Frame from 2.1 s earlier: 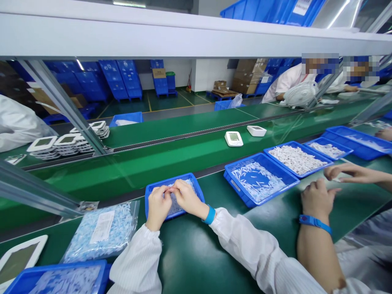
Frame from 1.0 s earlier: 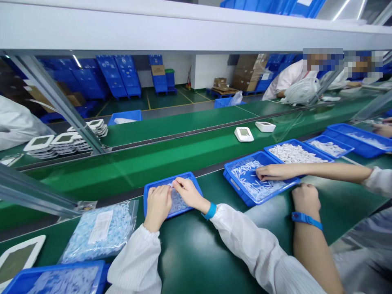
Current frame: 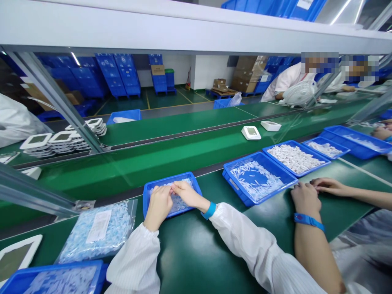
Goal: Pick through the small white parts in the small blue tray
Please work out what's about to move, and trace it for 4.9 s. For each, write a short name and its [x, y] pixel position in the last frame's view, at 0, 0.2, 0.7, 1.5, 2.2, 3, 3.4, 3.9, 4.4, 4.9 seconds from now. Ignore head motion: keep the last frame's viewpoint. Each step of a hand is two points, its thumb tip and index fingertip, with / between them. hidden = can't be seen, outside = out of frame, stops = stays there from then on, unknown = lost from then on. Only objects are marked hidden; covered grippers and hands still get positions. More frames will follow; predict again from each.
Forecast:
small white plastic part: [171, 187] [170, 186] [170, 186] [168, 185] [169, 188] [170, 185] [168, 184] [198, 176] hidden hidden
left hand: [168, 191]/[173, 195] [167, 189]/[172, 192] [168, 189]/[171, 192] [165, 187]/[169, 190] [164, 190]/[170, 195] [168, 188]/[172, 189] [167, 187]/[169, 187] [165, 191]/[170, 187] [162, 194]/[167, 190] [158, 195]/[162, 194]
right hand: [169, 184]/[172, 194] [172, 181]/[173, 191] [172, 182]/[172, 190] [170, 184]/[169, 185] [169, 187]/[174, 196] [171, 183]/[174, 191] [171, 184]/[169, 186] [199, 173]/[199, 177] [206, 176]/[205, 181] [181, 185]/[180, 188]

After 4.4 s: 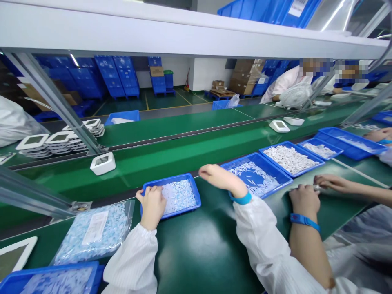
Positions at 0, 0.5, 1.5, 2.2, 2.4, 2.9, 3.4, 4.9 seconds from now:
left hand: [159, 194]/[164, 190] [155, 195]/[159, 194] [162, 188]/[166, 188] stops
right hand: [202, 177]/[201, 182] [178, 185]/[177, 188] [166, 185]/[166, 184] [166, 187]/[165, 189] [167, 184]/[164, 185] [168, 184]/[169, 187] [171, 190]/[168, 194] [167, 183]/[169, 190]

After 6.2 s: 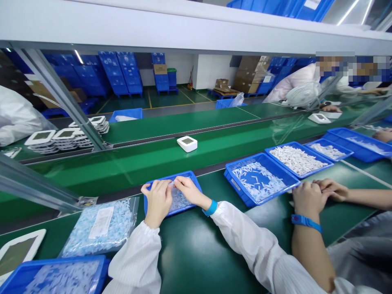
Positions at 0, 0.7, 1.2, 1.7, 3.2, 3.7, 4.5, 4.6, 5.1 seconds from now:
left hand: [170, 186]/[174, 184] [169, 184]/[173, 184] [169, 186]/[173, 189] [172, 186]/[174, 186] [168, 190]/[175, 192] [170, 191]/[176, 194] [169, 185]/[173, 186] stops

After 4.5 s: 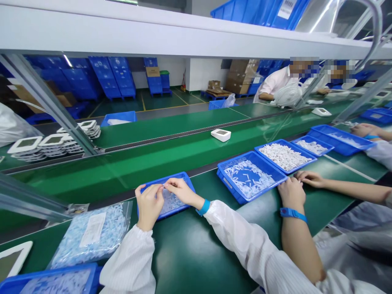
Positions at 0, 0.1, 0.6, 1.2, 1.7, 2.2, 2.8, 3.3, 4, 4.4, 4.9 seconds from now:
small white plastic part: [164, 185] [163, 186] [165, 186] [166, 186] [203, 156] hidden hidden hidden hidden hidden hidden
right hand: [164, 185]/[167, 191] [164, 185]/[167, 191] [165, 185]/[169, 192] [166, 187]/[167, 192] [207, 158]/[204, 160] unknown

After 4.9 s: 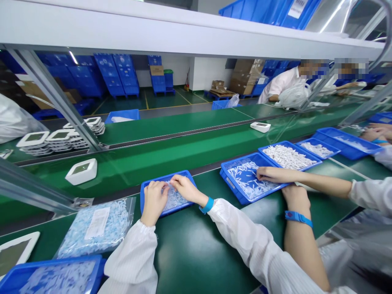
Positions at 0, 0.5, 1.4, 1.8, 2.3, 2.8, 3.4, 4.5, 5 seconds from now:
right hand: [171, 181]/[171, 186] [169, 183]/[169, 185] [171, 180]/[175, 184] [171, 181]/[175, 186] [173, 188]/[173, 194] [168, 185]/[172, 191] [164, 182]/[171, 186] [169, 182]/[173, 190] [171, 185]/[171, 192]

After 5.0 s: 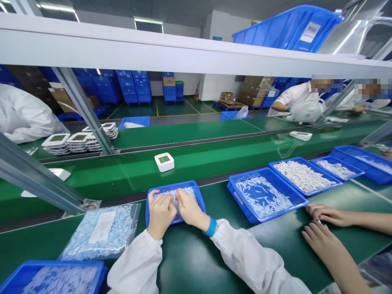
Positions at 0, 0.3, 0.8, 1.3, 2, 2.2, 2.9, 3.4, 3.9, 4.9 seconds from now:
small white plastic part: [175, 196] [175, 197] [175, 196] [175, 194] [181, 191] [201, 189] hidden hidden hidden hidden
left hand: [168, 200]/[175, 200] [168, 201]/[175, 201] [169, 202]/[176, 205] [172, 198]/[176, 199] [179, 197]/[178, 194] [178, 197]/[178, 189] [174, 202]/[178, 203] [171, 199]/[175, 198] [167, 201]/[170, 195] [170, 194]/[173, 192]
right hand: [178, 195]/[177, 202] [177, 196]/[176, 203] [176, 196]/[176, 203] [176, 191]/[178, 199] [182, 188]/[183, 192] [203, 188]/[201, 188] [269, 218]/[261, 213] [201, 222]/[198, 228] [181, 198]/[181, 199] [183, 191]/[180, 193]

